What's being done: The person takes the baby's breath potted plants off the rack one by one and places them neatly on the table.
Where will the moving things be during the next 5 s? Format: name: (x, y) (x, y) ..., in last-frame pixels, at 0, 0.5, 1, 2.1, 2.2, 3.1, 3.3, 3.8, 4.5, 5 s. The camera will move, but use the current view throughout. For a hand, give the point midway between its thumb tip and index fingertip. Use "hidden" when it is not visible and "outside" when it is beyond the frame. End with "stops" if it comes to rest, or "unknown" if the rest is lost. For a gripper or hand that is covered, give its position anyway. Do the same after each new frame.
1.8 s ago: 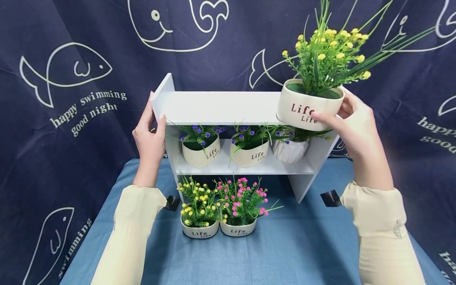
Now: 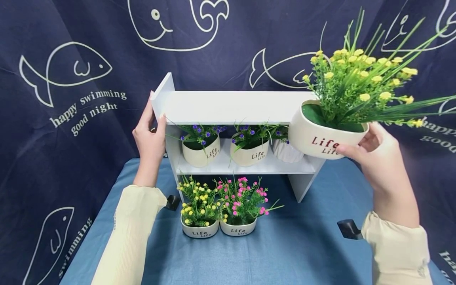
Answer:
yellow baby's breath in cream oval pot: (336, 109) (330, 132) (325, 146) (314, 168) (312, 171) (304, 182) (302, 185) (296, 190) (289, 197) (284, 202)
right hand: (347, 135) (342, 147) (339, 159) (325, 185) (324, 189) (316, 201) (315, 203) (310, 209) (305, 204) (298, 208)

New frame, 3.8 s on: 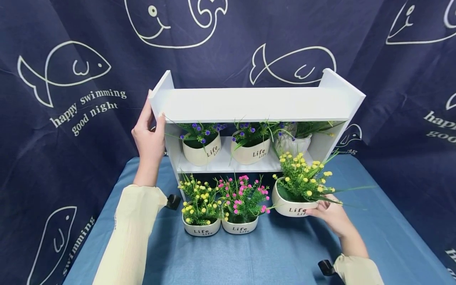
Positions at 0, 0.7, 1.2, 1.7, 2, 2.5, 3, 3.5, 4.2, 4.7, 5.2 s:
yellow baby's breath in cream oval pot: (298, 188) (291, 196) (286, 201) (282, 204) (281, 206) stops
right hand: (312, 207) (307, 202) (301, 207) (298, 209) (297, 211) (293, 213) (292, 212) (306, 204) (336, 167) (365, 115) (346, 102)

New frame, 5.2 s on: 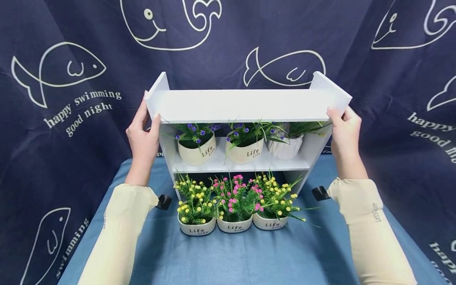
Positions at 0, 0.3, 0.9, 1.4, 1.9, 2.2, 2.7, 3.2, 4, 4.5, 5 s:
left hand: (156, 102) (156, 103) (154, 111) (154, 125) (160, 138) (170, 145) (184, 150) (189, 144) (194, 145) (195, 146) (197, 150)

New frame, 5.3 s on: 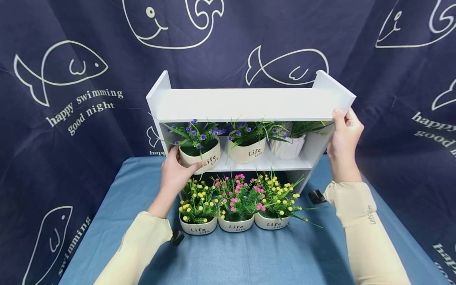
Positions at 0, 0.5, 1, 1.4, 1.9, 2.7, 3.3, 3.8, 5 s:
purple baby's breath in cream oval pot: (199, 148) (197, 152) (193, 157) (191, 160) (193, 165) (196, 181) (206, 204) (214, 216) (205, 247)
left hand: (197, 152) (195, 162) (190, 164) (188, 167) (187, 172) (187, 188) (203, 208) (209, 224) (203, 251)

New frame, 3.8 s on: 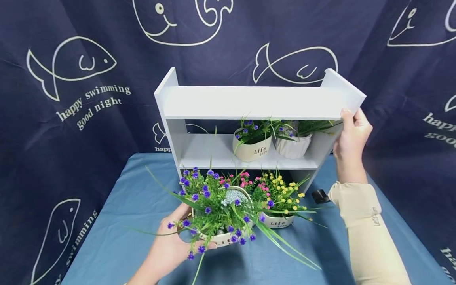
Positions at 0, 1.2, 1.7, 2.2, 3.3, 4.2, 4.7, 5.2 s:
purple baby's breath in cream oval pot: (219, 214) (210, 244) hidden hidden (266, 244) (287, 242) stops
left hand: (214, 221) (207, 247) unknown

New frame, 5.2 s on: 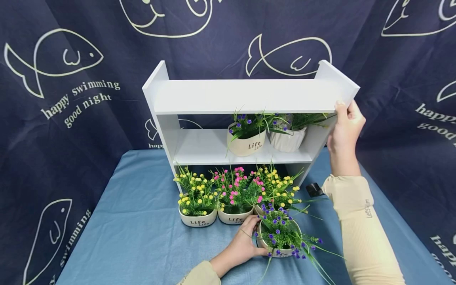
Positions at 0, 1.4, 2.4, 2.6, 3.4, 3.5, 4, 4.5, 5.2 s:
left hand: (272, 236) (265, 235) (252, 232) (250, 226) (243, 173) (242, 166) (241, 147) (240, 140) (243, 132)

